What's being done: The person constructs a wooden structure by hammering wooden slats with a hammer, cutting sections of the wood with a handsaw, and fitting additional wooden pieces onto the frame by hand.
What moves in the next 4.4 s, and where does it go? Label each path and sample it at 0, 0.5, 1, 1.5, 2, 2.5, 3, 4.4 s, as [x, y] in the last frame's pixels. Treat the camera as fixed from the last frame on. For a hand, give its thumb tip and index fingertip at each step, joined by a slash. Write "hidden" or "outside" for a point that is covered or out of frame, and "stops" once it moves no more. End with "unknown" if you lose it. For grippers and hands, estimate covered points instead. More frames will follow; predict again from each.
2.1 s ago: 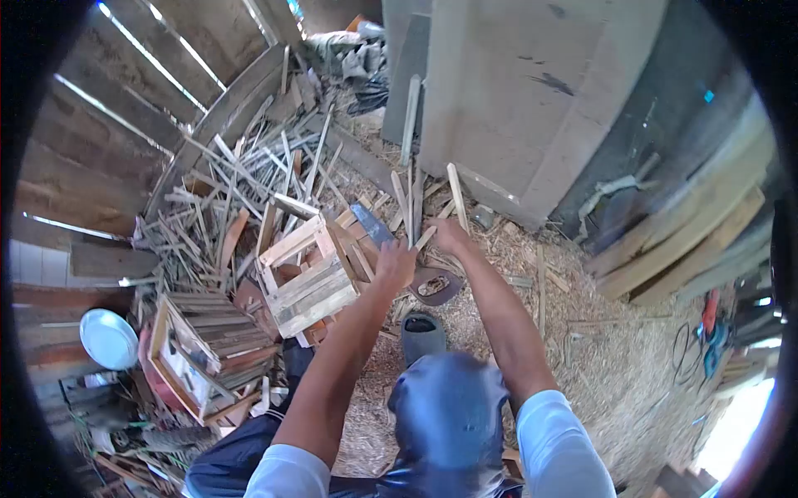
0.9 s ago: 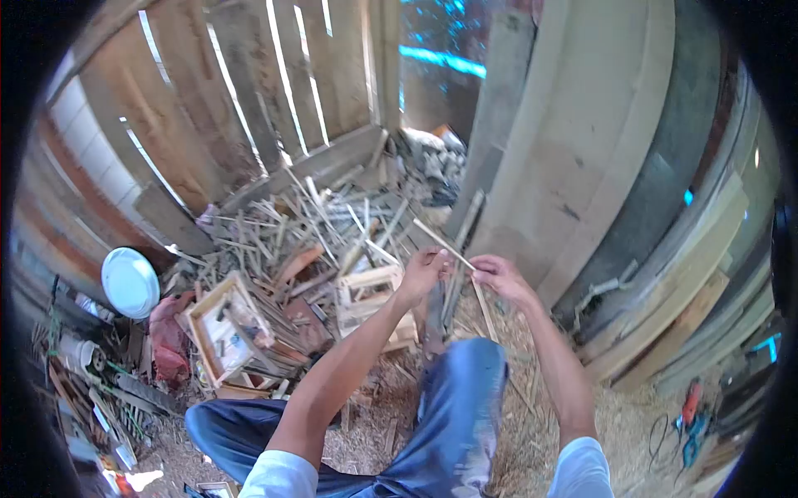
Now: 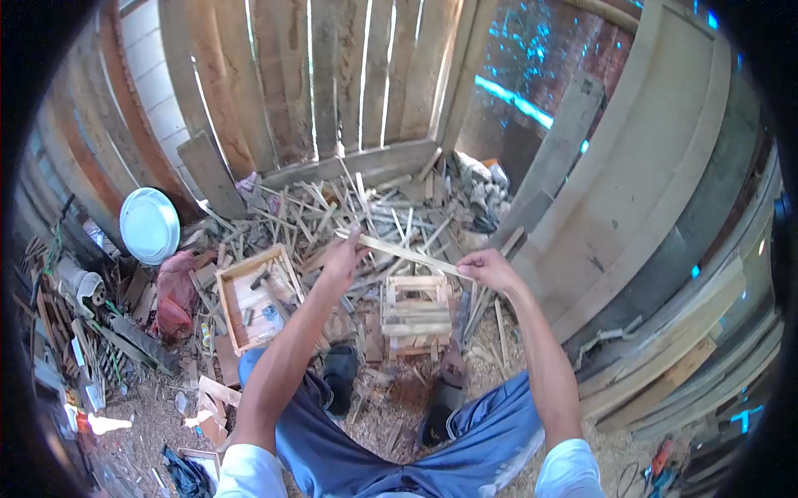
thin pale wooden slat: [405, 254] [412, 255] [412, 292] [413, 287] [411, 280] [399, 241] [409, 223] [453, 222]
left hand: [356, 228]/[365, 233] [414, 278]/[410, 270] [394, 289]/[396, 280] [385, 280]/[381, 282] [375, 265]/[375, 267] [356, 204]/[366, 205] [350, 162]/[370, 168] [426, 249]/[424, 252]
right hand: [459, 268]/[457, 266] [454, 287]/[454, 285] [431, 299]/[422, 288] [447, 286]/[437, 275] [445, 286]/[439, 275] [427, 266]/[424, 260] [436, 246]/[425, 247] [444, 226]/[442, 228]

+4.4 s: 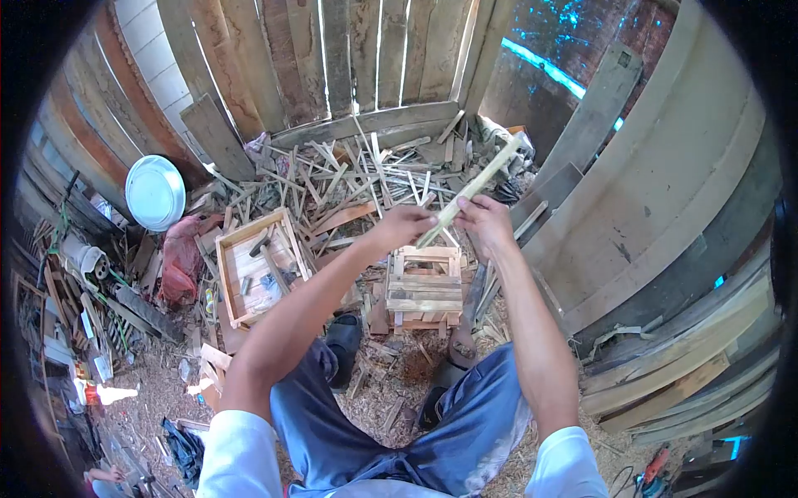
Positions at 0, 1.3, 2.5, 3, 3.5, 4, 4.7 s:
thin pale wooden slat: [471, 190] [424, 273] stops
left hand: [438, 220]/[436, 222] [376, 265]/[377, 264] [387, 275]/[389, 268] [382, 270]/[388, 267] [381, 268]/[387, 267] stops
right hand: [460, 194]/[458, 196] [457, 271]/[454, 268] [465, 267]/[463, 264] [461, 272]/[464, 266] [457, 271]/[464, 255] [458, 273]/[464, 266] [465, 273]/[465, 266]

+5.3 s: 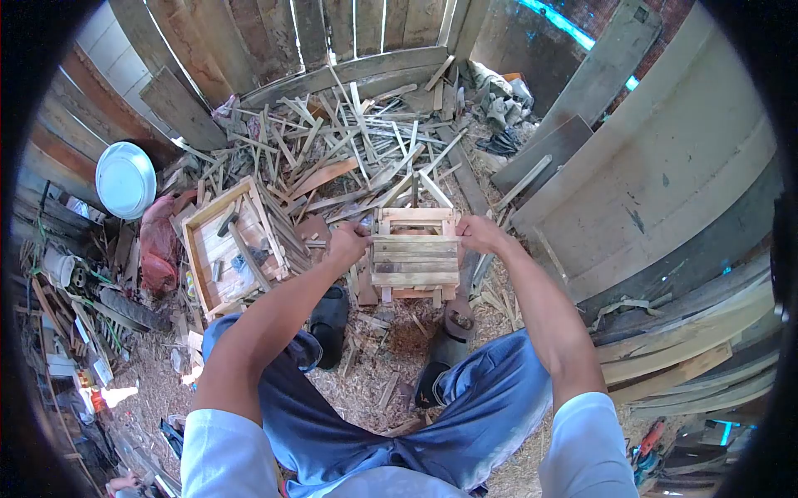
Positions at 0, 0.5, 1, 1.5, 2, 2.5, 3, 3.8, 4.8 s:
thin pale wooden slat: [415, 238] [419, 227] [415, 168] [405, 165] [423, 215] [379, 200] [273, 262] [195, 272] [238, 287]
handsaw with brown handle: [466, 280] [466, 280] [466, 280] [466, 280] [468, 271] [468, 270] [493, 258] [238, 198] [239, 193]
hammer with wooden handle: [247, 255] [247, 255] [247, 255] [247, 255] [247, 255] [247, 255] [245, 254] [212, 249] [213, 252]
left hand: [371, 236]/[365, 237] [372, 230]/[368, 228] [385, 170]/[351, 159] [425, 176]/[431, 182] [413, 224]/[416, 232] [358, 219]/[356, 213] [280, 273]/[260, 275] [198, 274]/[192, 266] [237, 296]/[231, 287]
right hand: [463, 240]/[461, 230] [464, 231]/[465, 222] [439, 203]/[445, 195] [419, 198]/[415, 192] [468, 303]/[481, 298] [443, 320]/[453, 304] [491, 242]/[493, 250] [268, 227]/[280, 245] [277, 247]/[289, 262]

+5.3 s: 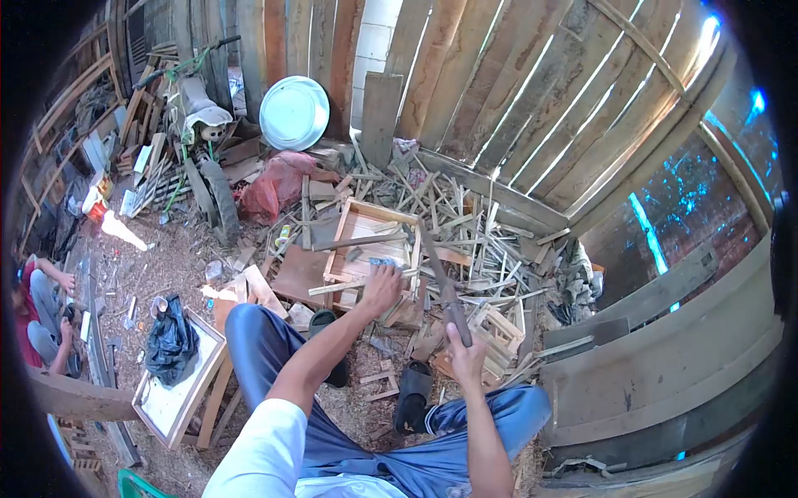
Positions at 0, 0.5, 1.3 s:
handsaw with brown handle: [441, 279] [426, 296] [423, 299]
left hand: [401, 280]/[399, 267] [408, 274]/[401, 271] [411, 267]/[400, 271]
right hand: [453, 322]/[449, 337] [446, 338]/[446, 357] [434, 333]/[437, 356]

